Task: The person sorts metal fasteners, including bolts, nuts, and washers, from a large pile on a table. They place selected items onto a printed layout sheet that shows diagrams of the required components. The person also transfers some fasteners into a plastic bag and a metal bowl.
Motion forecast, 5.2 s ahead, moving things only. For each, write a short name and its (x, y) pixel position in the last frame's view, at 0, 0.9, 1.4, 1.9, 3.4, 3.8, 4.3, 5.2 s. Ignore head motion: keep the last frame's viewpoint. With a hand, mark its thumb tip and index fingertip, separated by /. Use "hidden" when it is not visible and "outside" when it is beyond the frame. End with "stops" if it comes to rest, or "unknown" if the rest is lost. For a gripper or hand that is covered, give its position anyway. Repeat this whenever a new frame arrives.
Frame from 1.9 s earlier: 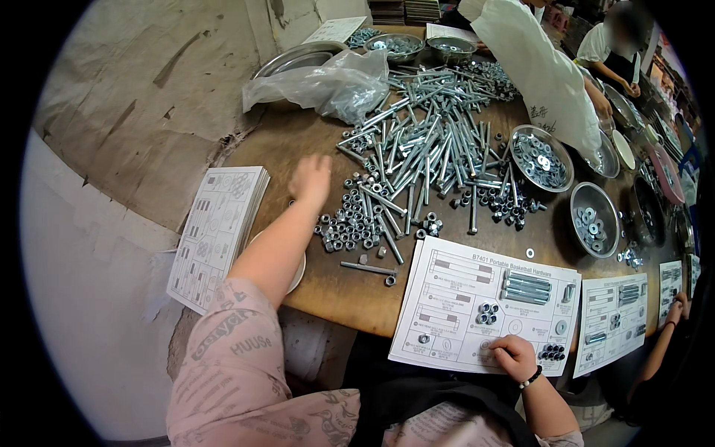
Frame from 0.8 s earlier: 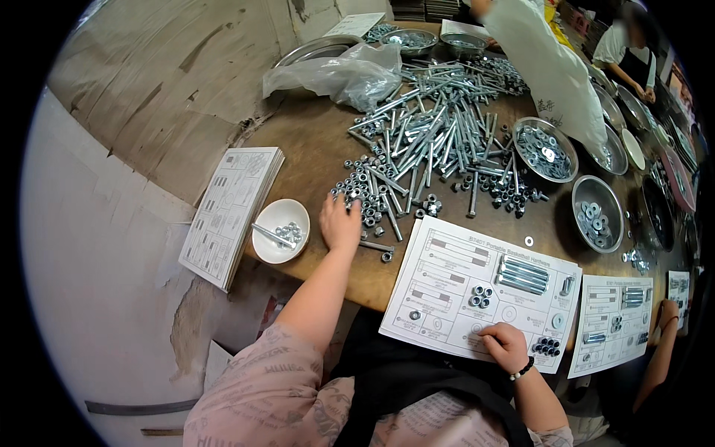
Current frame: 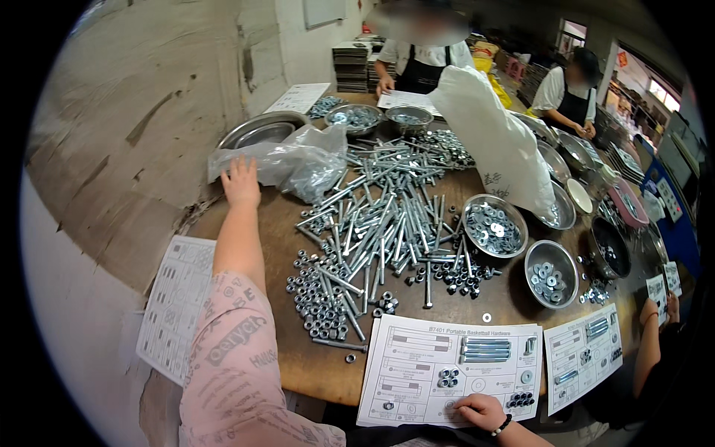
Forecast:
clear plastic bag: (290, 162) (279, 182) (268, 233) (269, 247) (269, 253) (245, 226) (260, 230) (327, 253)
white woven sack: (497, 140) (497, 140) (497, 140) (497, 140) (467, 145) (460, 152) stops
left hand: (248, 181)/(248, 161) (278, 199)/(279, 195) (231, 241)/(236, 228) (315, 259)/(315, 252) (316, 261)/(315, 251) (216, 223)/(214, 207) (231, 164)/(238, 147) (236, 131)/(256, 84)
right hand: (459, 410)/(455, 406) (458, 408)/(454, 405) (454, 408)/(450, 404) (490, 321)/(489, 308) (516, 199)/(526, 179) (482, 293)/(481, 274) (497, 353)/(495, 345) (416, 254)/(375, 247)

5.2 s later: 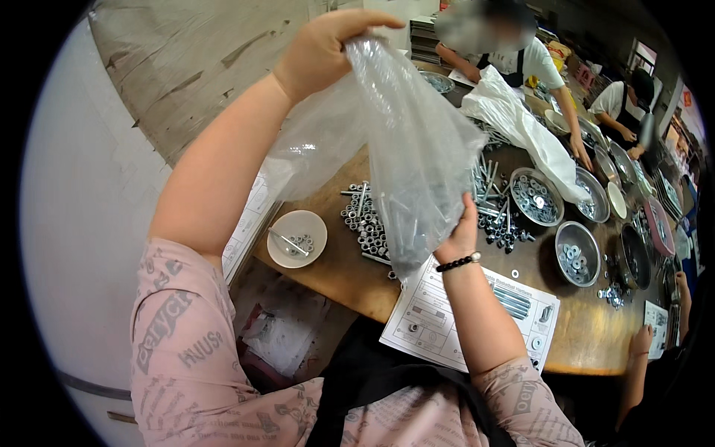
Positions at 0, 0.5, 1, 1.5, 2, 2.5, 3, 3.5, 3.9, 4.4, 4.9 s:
clear plastic bag: (408, 156) (389, 166) (375, 153) (347, 152) (340, 133) (347, 123) (377, 179) (364, 127) (370, 85) (428, 98) (465, 98)
left hand: (371, 50)/(392, 25) (310, 136)/(326, 118) (319, 171)/(327, 141) (348, 221)/(387, 223) (322, 151)/(367, 127) (342, 122)/(382, 101) (355, 172)/(379, 161) (331, 90)/(357, 91) (340, 28)/(361, 35) (456, 87)/(455, 82) (513, 148)/(510, 121)
right hand: (471, 189)/(438, 177) (477, 140)/(459, 133) (429, 76)/(412, 76) (398, 66)/(388, 64) (375, 32)/(362, 36) (405, 21)/(389, 22) (448, 189)/(448, 166) (471, 224)/(460, 206) (510, 241)/(498, 227) (527, 275)/(522, 257) (502, 212)/(488, 181)

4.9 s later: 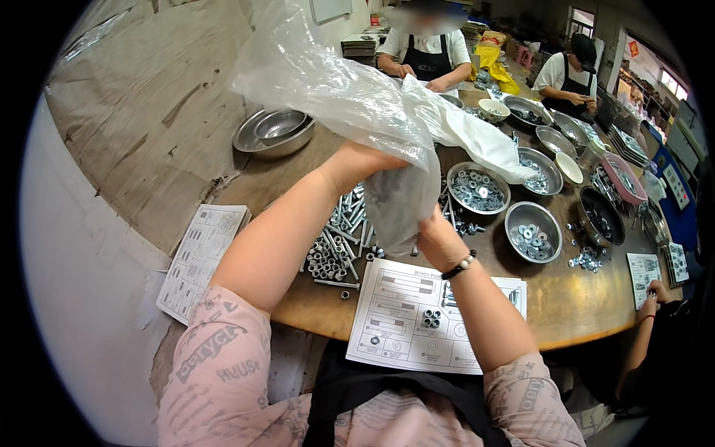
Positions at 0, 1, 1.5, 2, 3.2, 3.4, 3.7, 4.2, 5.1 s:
clear plastic bag: (363, 117) (455, 67) (461, 89) (426, 97) (294, 153) (276, 160) (290, 159) (287, 153) (296, 162)
left hand: (413, 152)/(411, 127) (336, 307)/(329, 286) (338, 313)/(332, 291) (338, 313)/(332, 292) (340, 306)/(333, 286) (339, 306)/(331, 286) (338, 305)/(331, 287) (336, 305)/(330, 286) (330, 221)/(334, 211)
right hand: (421, 215)/(411, 188) (476, 118)/(474, 114) (470, 112)/(466, 112) (445, 130)/(450, 126) (348, 90)/(334, 85) (330, 90)/(317, 86) (342, 82)/(314, 79) (352, 79)/(325, 68) (327, 129)/(333, 119)

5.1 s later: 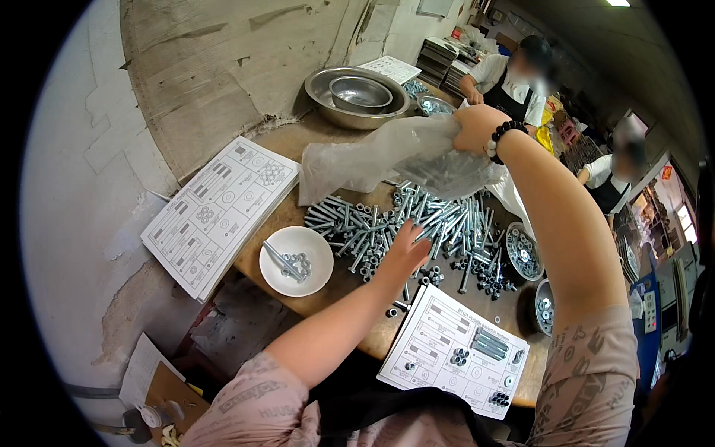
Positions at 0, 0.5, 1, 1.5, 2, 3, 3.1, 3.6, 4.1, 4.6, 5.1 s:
clear plastic bag: (402, 154) (396, 148) (390, 177) (385, 161) (386, 165) (377, 204) (375, 204) (379, 219) (380, 217) (375, 216) (380, 211)
small metal bowl: (360, 95) (360, 95) (360, 95) (360, 95) (360, 95) (360, 95) (360, 95) (360, 92) (360, 94) (365, 90) (409, 131)
left hand: (424, 238)/(412, 222) (418, 162)/(428, 166) (384, 142)/(391, 148) (354, 134)/(354, 125) (360, 84)/(346, 63) (342, 148)/(344, 136) (330, 136)/(334, 125) (347, 107)/(347, 104) (349, 110)/(348, 106) (361, 100)/(361, 95) (368, 165)/(379, 158)
right hand: (461, 143)/(464, 133) (441, 110)/(449, 99) (399, 168)/(410, 136) (446, 140)/(443, 137) (461, 129)/(453, 118) (421, 266)/(417, 255) (418, 271)/(414, 260) (410, 281)/(409, 269) (410, 282)/(409, 269) (411, 281)/(409, 268) (413, 279)/(411, 261)

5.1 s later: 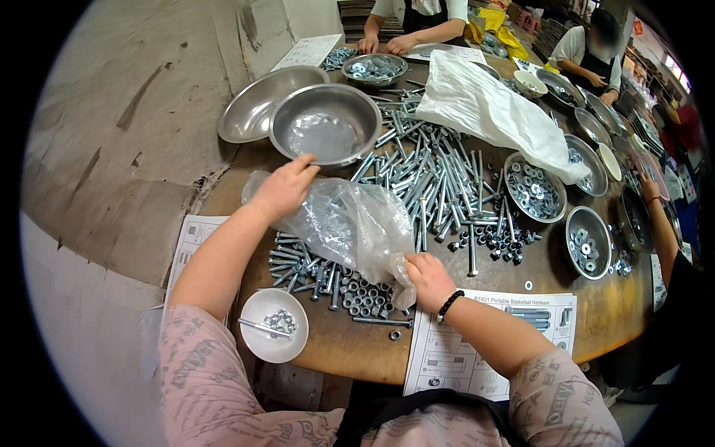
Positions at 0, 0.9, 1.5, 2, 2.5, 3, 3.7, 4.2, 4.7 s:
clear plastic bag: (346, 223) (354, 184) (417, 110) (374, 111) (341, 81) (364, 18) (493, 93) (530, 110) (530, 110)
small metal bowl: (325, 125) (319, 147) (319, 147) (319, 147) (318, 155) (314, 160) (307, 159) (314, 153) (314, 153)
left hand: (307, 183)/(316, 168) (257, 152)/(259, 149) (285, 38)/(283, 36) (299, 133)/(303, 133) (334, 174)/(327, 173) (321, 177)/(320, 177) (268, 171)/(266, 168) (310, 165)/(310, 146) (315, 159)/(317, 153)
right hand: (415, 280)/(403, 264) (424, 186)/(422, 179) (523, 68)/(512, 65) (408, 35)/(415, 22) outside outside (547, 124)/(541, 112) (547, 114)/(563, 110) (592, 273)/(594, 251)

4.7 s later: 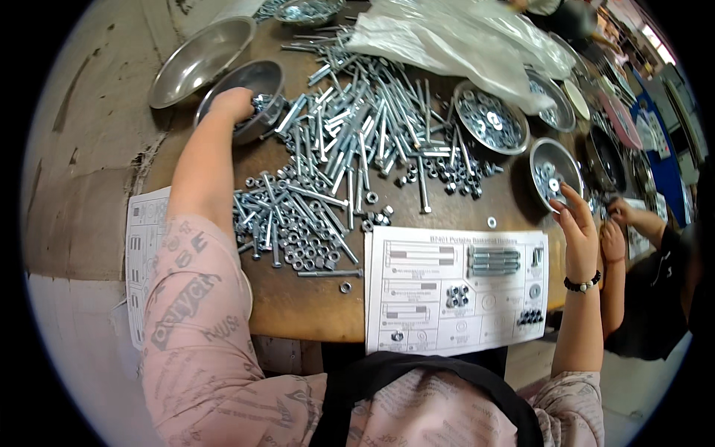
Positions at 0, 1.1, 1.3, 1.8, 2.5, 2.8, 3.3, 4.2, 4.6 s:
steel hex bolt: hidden (394, 297) (408, 298) (407, 307) stops
left hand: (244, 110)/(247, 103) (395, 290)/(388, 281) (392, 294)/(389, 282) (389, 308)/(395, 291) (363, 296)/(361, 277) (350, 294)/(348, 277) (335, 284)/(337, 273) (349, 292)/(351, 285) (347, 292)/(352, 286)
right hand: (563, 209)/(563, 185) (420, 313)/(429, 306) (417, 313)/(424, 306) (468, 327)/(471, 320) (540, 317)/(544, 305) (538, 312)/(536, 304) (560, 208)/(560, 197) (491, 121)/(480, 108) (491, 117)/(491, 114)

